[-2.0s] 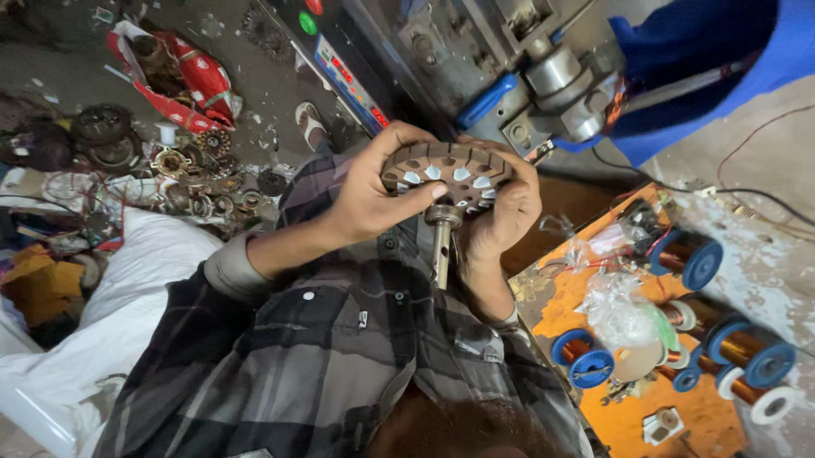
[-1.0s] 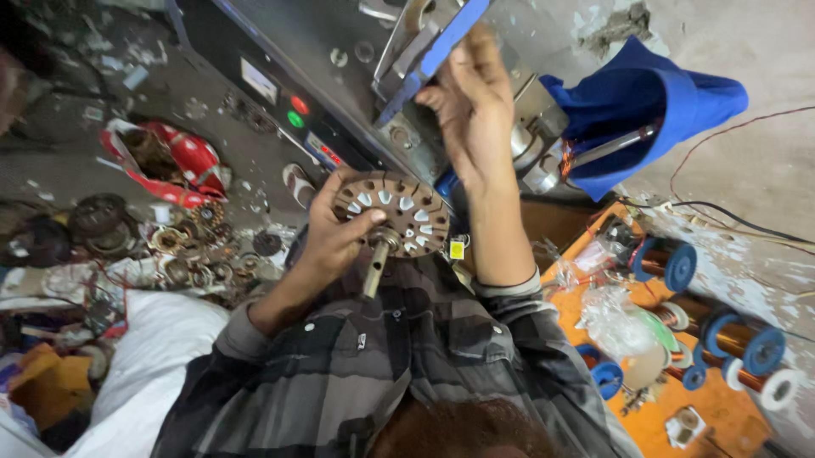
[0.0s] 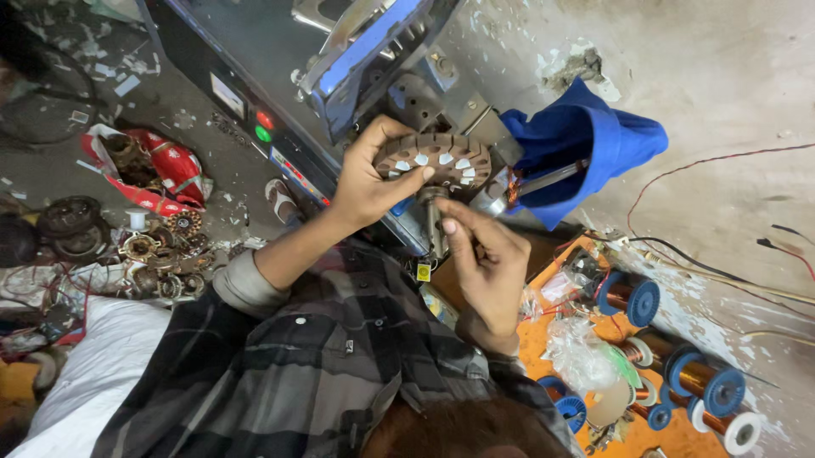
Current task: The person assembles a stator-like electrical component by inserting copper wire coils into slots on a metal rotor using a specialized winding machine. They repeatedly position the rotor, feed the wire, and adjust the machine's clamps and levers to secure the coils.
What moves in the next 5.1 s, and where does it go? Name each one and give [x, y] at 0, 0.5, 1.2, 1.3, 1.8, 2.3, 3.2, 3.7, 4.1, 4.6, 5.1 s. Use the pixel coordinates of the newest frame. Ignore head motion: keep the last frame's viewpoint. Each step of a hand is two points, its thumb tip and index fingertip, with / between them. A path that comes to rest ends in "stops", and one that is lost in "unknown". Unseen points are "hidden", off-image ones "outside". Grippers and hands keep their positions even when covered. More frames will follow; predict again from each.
round slotted metal stator with shaft: [433, 165] [446, 155] [443, 137] [441, 128] [423, 85] [427, 96] [451, 107] [473, 84] [465, 78] [470, 65] [462, 69]
left hand: [428, 171]/[415, 141] [440, 157]/[425, 129] [438, 142]/[427, 112] [437, 134]/[427, 103] [420, 97]/[411, 69] [431, 102]/[423, 65] [426, 103]/[456, 47] [415, 72]/[444, 47] [427, 44]/[441, 16] [466, 22]/outside [464, 32]/[467, 8]
right hand: [449, 221]/[450, 200] [465, 214]/[469, 197] [460, 214]/[456, 198] [443, 209]/[441, 198] [416, 163]/[418, 164] [440, 91]/[473, 54] [453, 92]/[480, 57] [464, 59]/[487, 23] [453, 55]/[471, 23] [439, 57]/[459, 25] [433, 56]/[453, 22]

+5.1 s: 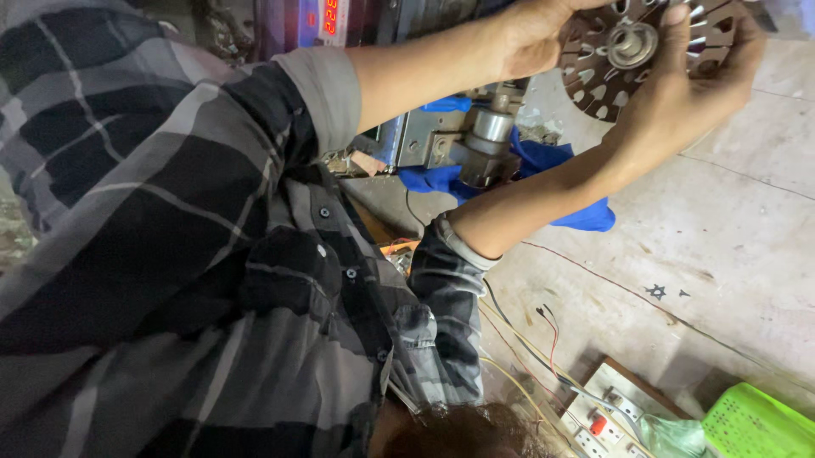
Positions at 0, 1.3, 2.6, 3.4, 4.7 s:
round slotted metal stator with shaft: [637, 46] [642, 62] [630, 60] [627, 69] [629, 68]
left hand: [657, 16]/[709, 5] outside [628, 15]/[636, 19] [600, 35]/[610, 23] [576, 23]/[585, 25]
right hand: [680, 7]/[722, 4] [669, 24]/[733, 19] [679, 5]/[723, 19] [687, 11]/[733, 4] [705, 28]/[762, 18]

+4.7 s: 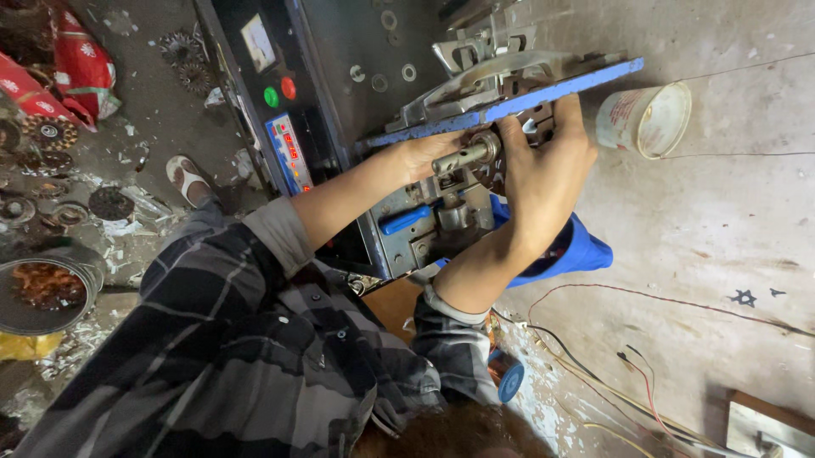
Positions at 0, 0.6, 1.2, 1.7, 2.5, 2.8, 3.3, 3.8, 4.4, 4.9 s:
round slotted metal stator with shaft: [507, 140] [504, 141] [505, 142] [507, 143] [500, 136] [505, 134] [525, 108] [510, 104] [498, 114] [502, 111]
left hand: [469, 121]/[484, 116] [474, 124]/[488, 120] [475, 125]/[485, 118] [474, 124]/[489, 117] [478, 122]/[490, 120] [476, 115]/[490, 113] [471, 106]/[489, 98] [464, 103]/[477, 99] [459, 101]/[469, 95] [474, 100]/[481, 100]
right hand: [504, 113]/[537, 92] [502, 114]/[534, 90] [497, 115]/[530, 90] [498, 112]/[531, 86] [497, 109]/[529, 81] [500, 104]/[534, 78] [514, 77]/[543, 37] [501, 55]/[541, 9] [508, 76]/[540, 37] [510, 82]/[547, 37]

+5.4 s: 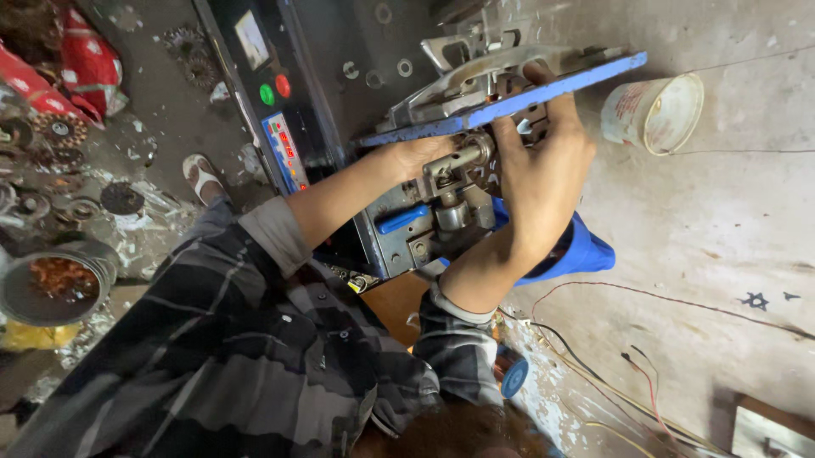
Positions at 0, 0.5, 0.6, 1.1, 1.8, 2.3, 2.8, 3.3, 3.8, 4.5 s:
round slotted metal stator with shaft: [502, 137] [505, 138] [504, 141] [484, 176] [463, 142] [492, 122] [552, 151] [515, 134] stops
left hand: [466, 119]/[481, 112] [470, 120]/[486, 111] [472, 123]/[487, 114] [357, 223]/[373, 223] [349, 176]/[359, 169] [370, 185]/[379, 179] [396, 193]/[420, 196] [441, 136]/[468, 122] [484, 118]/[492, 109] [484, 131]/[496, 119]
right hand: [502, 111]/[535, 66] [503, 113]/[536, 68] [502, 117]/[536, 73] [489, 144]/[505, 131] [510, 101]/[527, 80] [536, 98]/[558, 84] [547, 123]/[573, 117] [526, 110]/[565, 70] [523, 112]/[557, 74] [523, 115]/[556, 73]

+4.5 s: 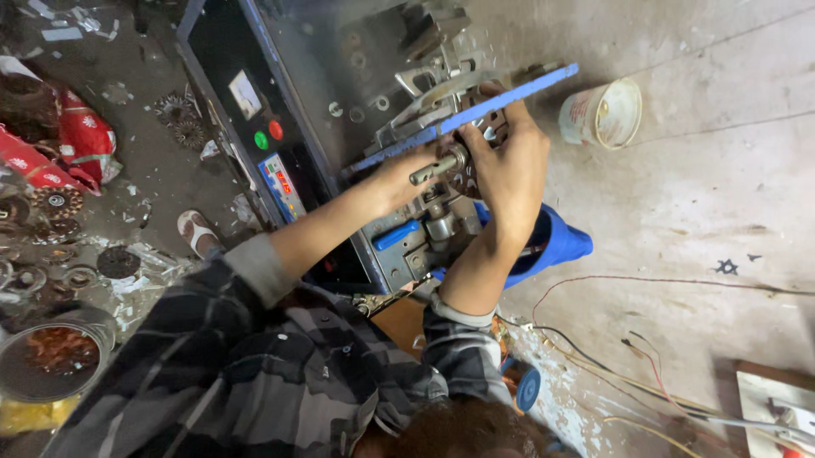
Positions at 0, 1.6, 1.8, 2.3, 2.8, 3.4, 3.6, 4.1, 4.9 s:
round slotted metal stator with shaft: [471, 150] [461, 141] [466, 145] [467, 145] [461, 148] [471, 150] [476, 155] [474, 172] [478, 171]
left hand: [440, 150]/[450, 138] outside [349, 39]/outside [346, 83]/[319, 45] [441, 162]/[433, 130] [458, 188]/[441, 132] [459, 193]/[447, 137] [454, 197]/[458, 149] [447, 190]/[455, 143]
right hand: [467, 129]/[489, 88] [456, 122]/[481, 103] [456, 121]/[481, 98] [457, 119]/[484, 99] [457, 121]/[480, 99] [460, 130]/[494, 95] [463, 151]/[495, 122] [466, 164]/[506, 156] [544, 184]/[497, 159]

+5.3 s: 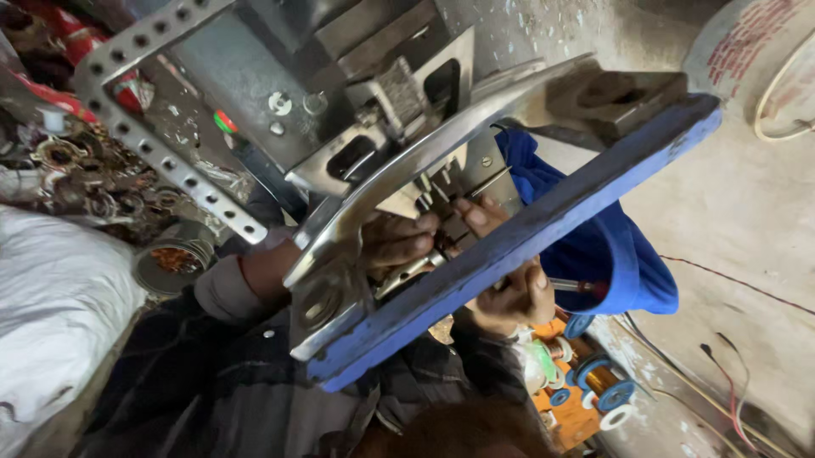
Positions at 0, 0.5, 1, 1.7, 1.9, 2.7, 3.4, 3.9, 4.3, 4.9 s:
round slotted metal stator with shaft: [461, 232] [450, 264] [434, 286] [436, 268] [448, 257] [450, 238] [443, 247] [444, 258] [428, 287] [422, 303]
left hand: [428, 257]/[422, 212] [429, 275]/[407, 244] [393, 290]/[385, 226] [388, 243]/[423, 232] [396, 228]/[431, 209] [419, 189]/[444, 182] [414, 182]/[437, 178] [419, 193]/[440, 179] [377, 298]/[403, 256] [241, 188]/[242, 163]
right hand: [546, 270]/[487, 209] [430, 264]/[437, 266] [442, 284]/[452, 279] [438, 259]/[446, 247] [444, 251]/[454, 235] [427, 251]/[438, 236] [409, 261]/[412, 261] [410, 278]/[416, 284] [424, 268]/[437, 274] [422, 283]/[424, 291]

